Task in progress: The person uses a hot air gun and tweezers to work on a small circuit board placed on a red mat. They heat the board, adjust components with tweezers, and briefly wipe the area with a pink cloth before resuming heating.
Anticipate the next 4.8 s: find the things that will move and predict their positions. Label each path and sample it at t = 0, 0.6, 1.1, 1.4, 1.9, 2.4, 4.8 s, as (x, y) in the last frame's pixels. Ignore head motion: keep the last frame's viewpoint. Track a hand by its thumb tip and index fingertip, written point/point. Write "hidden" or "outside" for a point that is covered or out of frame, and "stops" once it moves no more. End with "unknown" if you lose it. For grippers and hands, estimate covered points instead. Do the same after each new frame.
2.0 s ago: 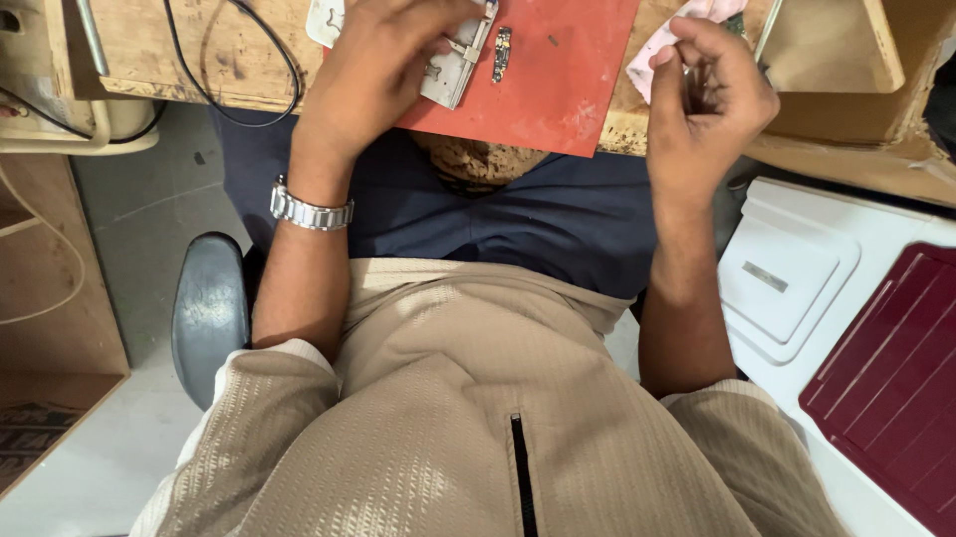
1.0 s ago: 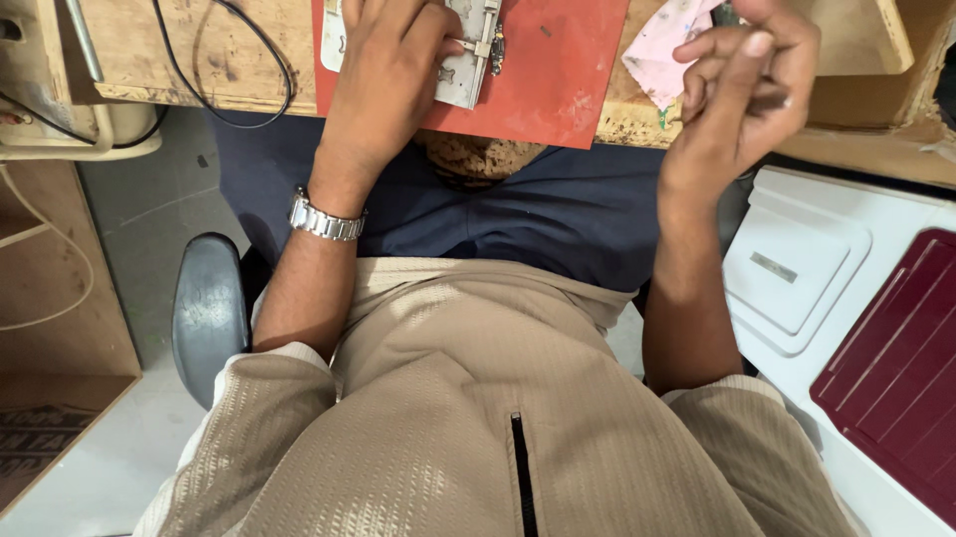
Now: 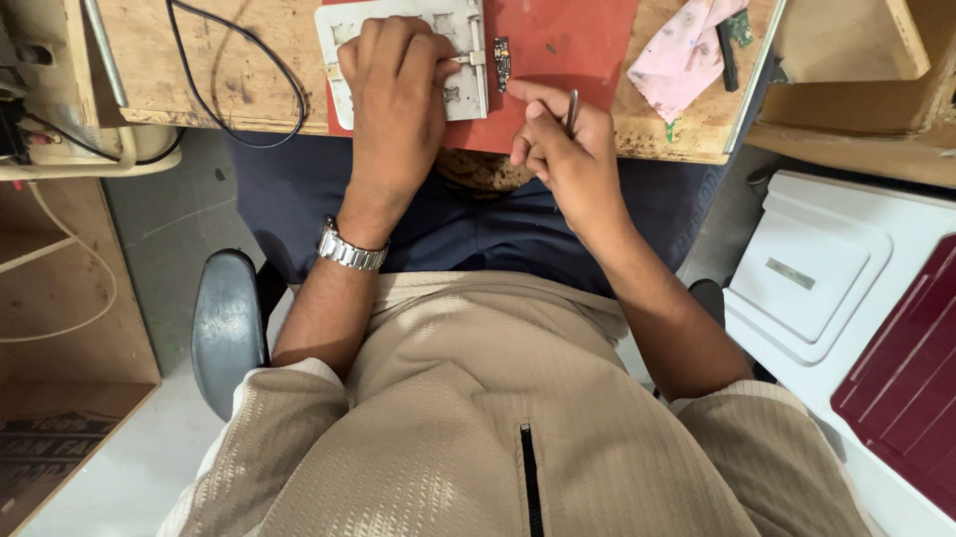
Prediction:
metal tweezers: (569, 134) (613, 130) (689, 100) (639, 90) (576, 100) (575, 96) hidden
left hand: (446, 63)/(446, 51) (443, 71)/(446, 59) (454, 78)/(458, 67) stops
right hand: (531, 104)/(508, 86) (588, 83)/(567, 65) (776, 117)/(652, 64) (634, 71)/(609, 59) (555, 78)/(553, 68) (552, 76)/(552, 64) outside

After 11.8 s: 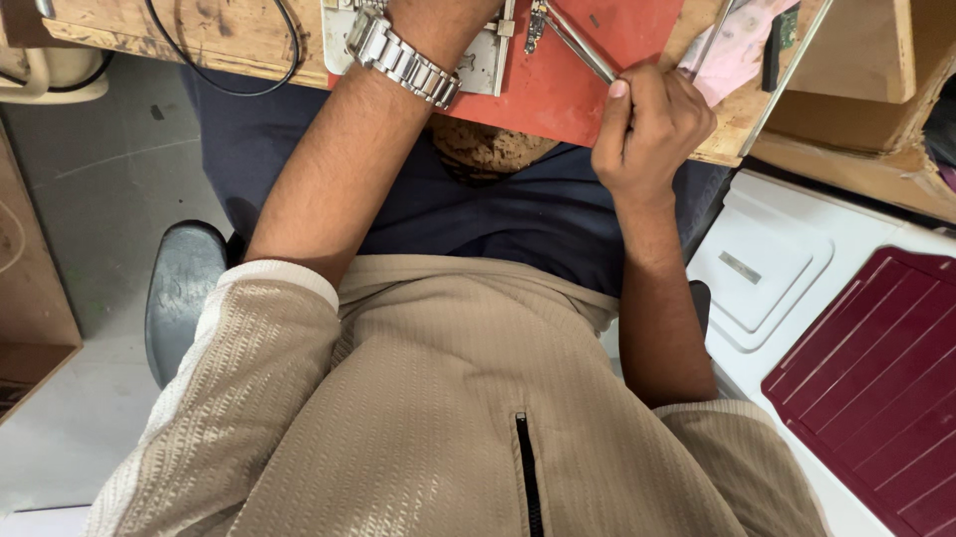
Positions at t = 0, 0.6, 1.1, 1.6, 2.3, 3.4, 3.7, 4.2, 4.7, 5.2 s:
metal tweezers: (711, 37) (711, 37) (711, 37) (711, 37) (711, 37) (711, 37) (711, 37) (711, 37) outside (724, 0)
pink cloth: (738, 45) (738, 45) (738, 45) (738, 45) (787, 23) (750, 37) stops
black hot air gun: hidden hidden hidden hidden hidden outside (348, 30) (573, 20) outside outside
thick shiny metal hand tool: (586, 51) (722, 27) hidden hidden hidden hidden hidden hidden hidden hidden
right hand: (622, 81)/(623, 94) (746, 57)/(717, 60) unknown

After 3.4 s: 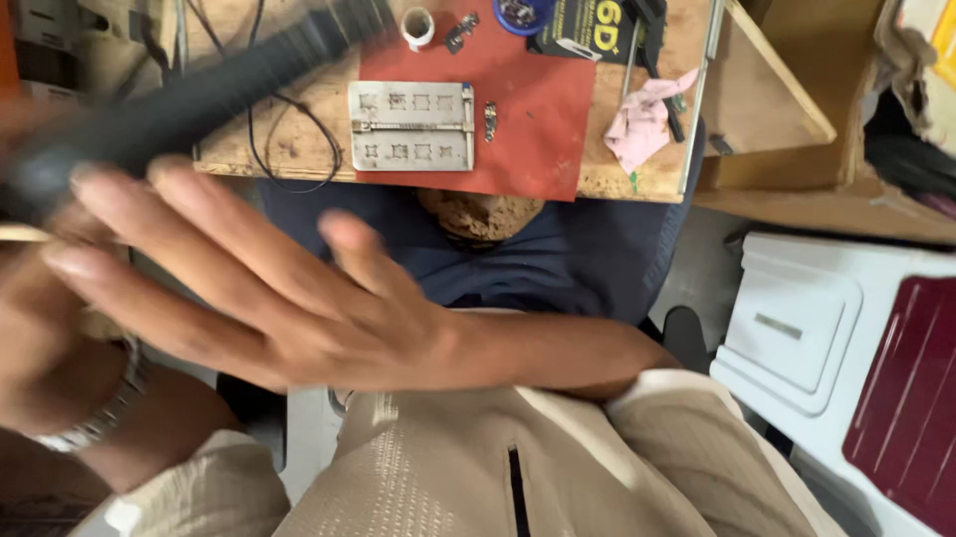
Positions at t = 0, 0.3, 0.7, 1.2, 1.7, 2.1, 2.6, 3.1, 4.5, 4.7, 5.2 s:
metal tweezers: (629, 67) (629, 67) (629, 67) (611, 68) (592, 91) (689, 106) (522, 198) (542, 183) (550, 162) stops
black hot air gun: (202, 98) (250, 168) (350, 138) (199, 97) (216, 120) (233, 93) (265, 88) (270, 109) (265, 118) stops
left hand: (142, 232)/(110, 163) (172, 264)/(74, 206) (324, 166)/(228, 121) (138, 143)/(136, 104) (157, 115)/(180, 127) (241, 68)/(277, 99) (300, 66)/(283, 58) (295, 87)/(324, 122) (281, 99)/(308, 106) stops
right hand: (210, 263)/(121, 237) (187, 182)/(108, 121) (235, 290)/(214, 264) (616, 63)/(628, 47) (619, 42)/(631, 53) (670, 91)/(638, 95) (503, 176)/(507, 161) (518, 167)/(528, 153) (529, 159)/(535, 143) stops

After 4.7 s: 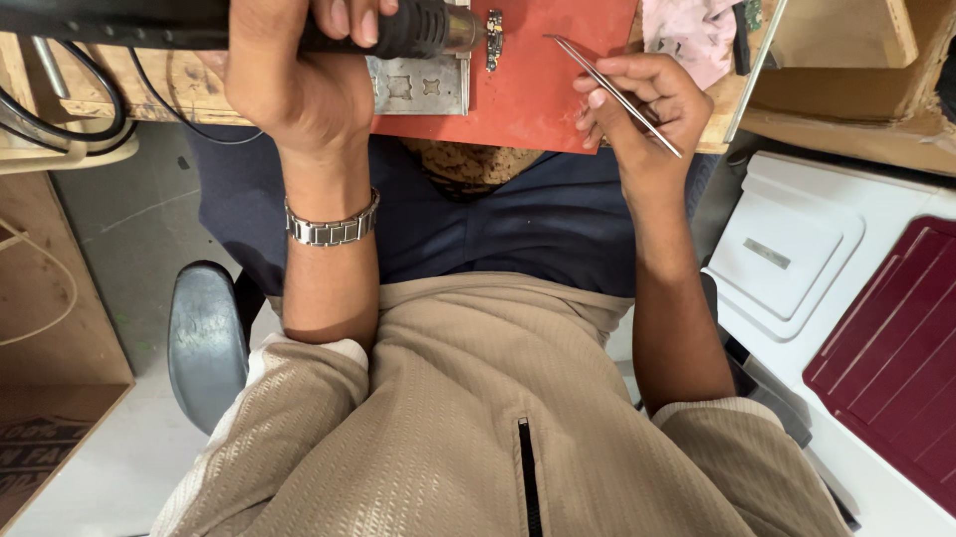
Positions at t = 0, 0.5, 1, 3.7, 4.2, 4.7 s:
metal tweezers: (617, 95) (619, 91) (614, 91) (597, 102) (585, 129) (519, 157)
black hot air gun: (254, 18) (254, 22) (254, 25) hidden hidden (277, 43)
right hand: (594, 90)/(605, 69) (599, 84)/(606, 65) (596, 82)/(603, 63) (588, 95)/(592, 79) (572, 109)/(590, 106) (512, 128)/(532, 142)

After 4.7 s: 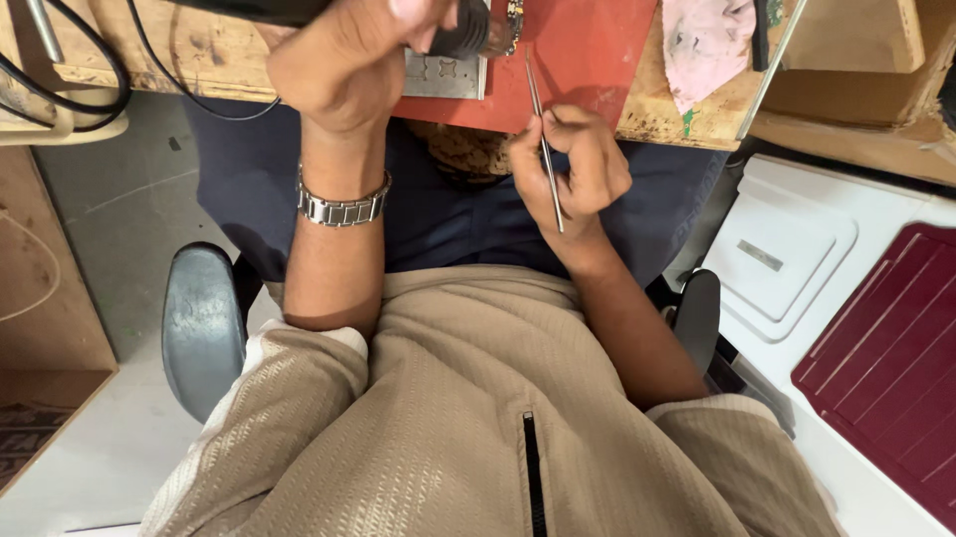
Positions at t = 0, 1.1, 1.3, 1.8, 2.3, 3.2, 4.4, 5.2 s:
metal tweezers: (544, 145) (548, 125) (545, 126) (549, 124) (557, 123) (553, 122) (544, 128) (540, 139)
black hot air gun: (299, 7) (287, 15) (282, 12) (291, 18) (283, 11) (298, 9) (292, 7) outside
left hand: (386, 3)/(402, 22) (429, 3)/(422, 33) outside/(428, 29) (439, 0)/(418, 30) outside/(434, 4) outside outside outside
right hand: (530, 116)/(551, 131) (538, 97)/(552, 95) (534, 97)/(551, 99) (538, 91)/(552, 89) (542, 88)/(557, 89) (542, 87)/(555, 87) (536, 92)/(549, 92) (533, 105)/(546, 100)

